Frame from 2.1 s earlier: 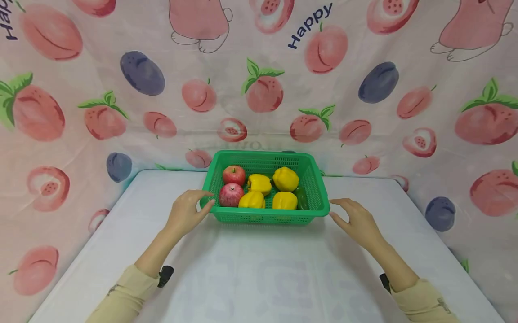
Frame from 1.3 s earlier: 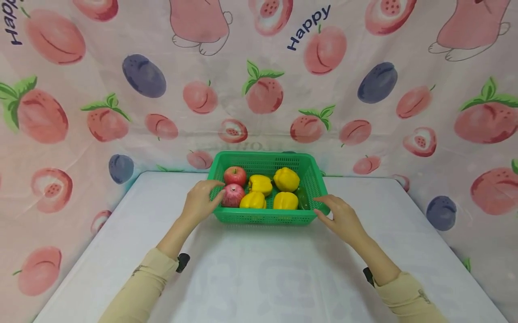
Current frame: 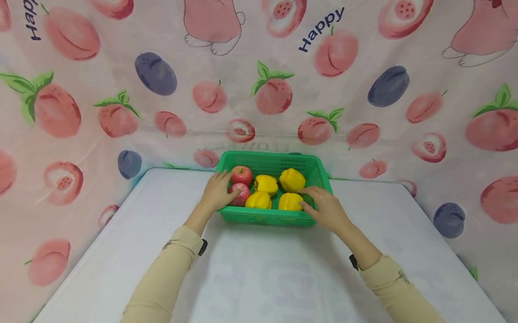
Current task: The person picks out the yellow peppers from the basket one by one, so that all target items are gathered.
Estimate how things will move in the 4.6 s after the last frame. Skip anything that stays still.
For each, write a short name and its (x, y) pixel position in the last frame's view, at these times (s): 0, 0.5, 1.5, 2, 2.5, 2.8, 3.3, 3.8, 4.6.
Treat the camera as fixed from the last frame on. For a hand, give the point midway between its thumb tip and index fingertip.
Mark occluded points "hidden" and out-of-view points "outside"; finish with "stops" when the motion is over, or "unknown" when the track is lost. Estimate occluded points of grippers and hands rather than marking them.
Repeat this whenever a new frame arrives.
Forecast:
right hand: (300, 198) (297, 196) (294, 197) (292, 201) (287, 199) (288, 199) (291, 201) (290, 201) (291, 195)

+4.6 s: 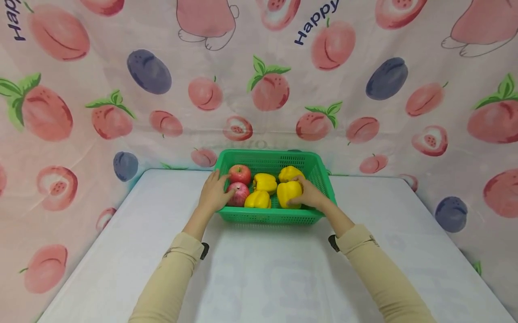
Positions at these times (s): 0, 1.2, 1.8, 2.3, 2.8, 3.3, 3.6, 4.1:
yellow bell pepper: (290, 195) (311, 192) (330, 192) (341, 190) (348, 185) (346, 183) (342, 185) (338, 185)
right hand: (291, 192) (312, 188) (334, 187) (344, 184) (349, 177) (346, 175) (342, 177) (340, 180)

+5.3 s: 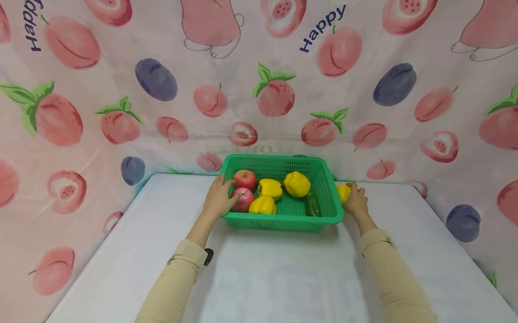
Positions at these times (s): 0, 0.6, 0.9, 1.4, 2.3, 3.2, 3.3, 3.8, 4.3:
right hand: (345, 192) (346, 192) (347, 192) (349, 189) (336, 173) (298, 170) (296, 171) (287, 175) (285, 175)

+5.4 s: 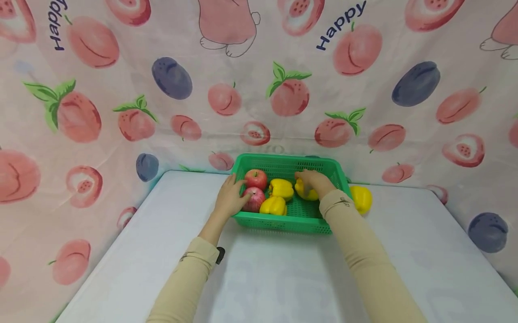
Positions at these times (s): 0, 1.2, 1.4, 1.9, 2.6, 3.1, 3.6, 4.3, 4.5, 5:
yellow bell pepper: (306, 188) (305, 182) (302, 177) (304, 175) (315, 175) (333, 183) (341, 187) (350, 187) (353, 187) (365, 190)
right hand: (301, 186) (304, 181) (303, 176) (303, 178) (318, 173) (338, 178) (350, 185) (357, 180) (360, 182) (372, 185)

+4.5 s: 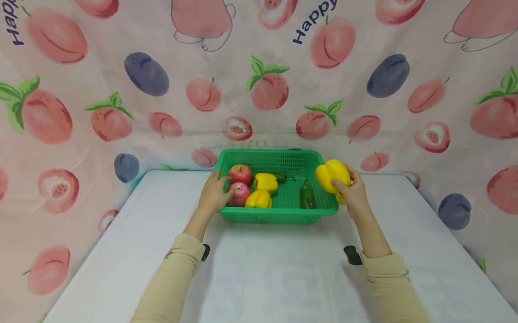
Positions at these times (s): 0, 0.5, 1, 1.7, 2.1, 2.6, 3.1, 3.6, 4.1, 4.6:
yellow bell pepper: (333, 177) (345, 179) (354, 182) (365, 184) (366, 187) (365, 191) (364, 192) stops
right hand: (340, 171) (351, 174) (359, 176) (367, 181) (369, 183) (368, 187) (365, 189) stops

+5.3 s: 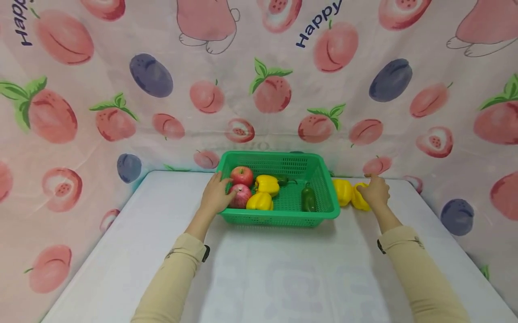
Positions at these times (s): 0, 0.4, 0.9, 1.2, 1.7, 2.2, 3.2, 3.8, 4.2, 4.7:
right hand: (363, 181) (352, 175) (335, 169) (322, 166) (307, 167) (290, 170) (269, 176) (265, 175) (267, 177) (263, 179)

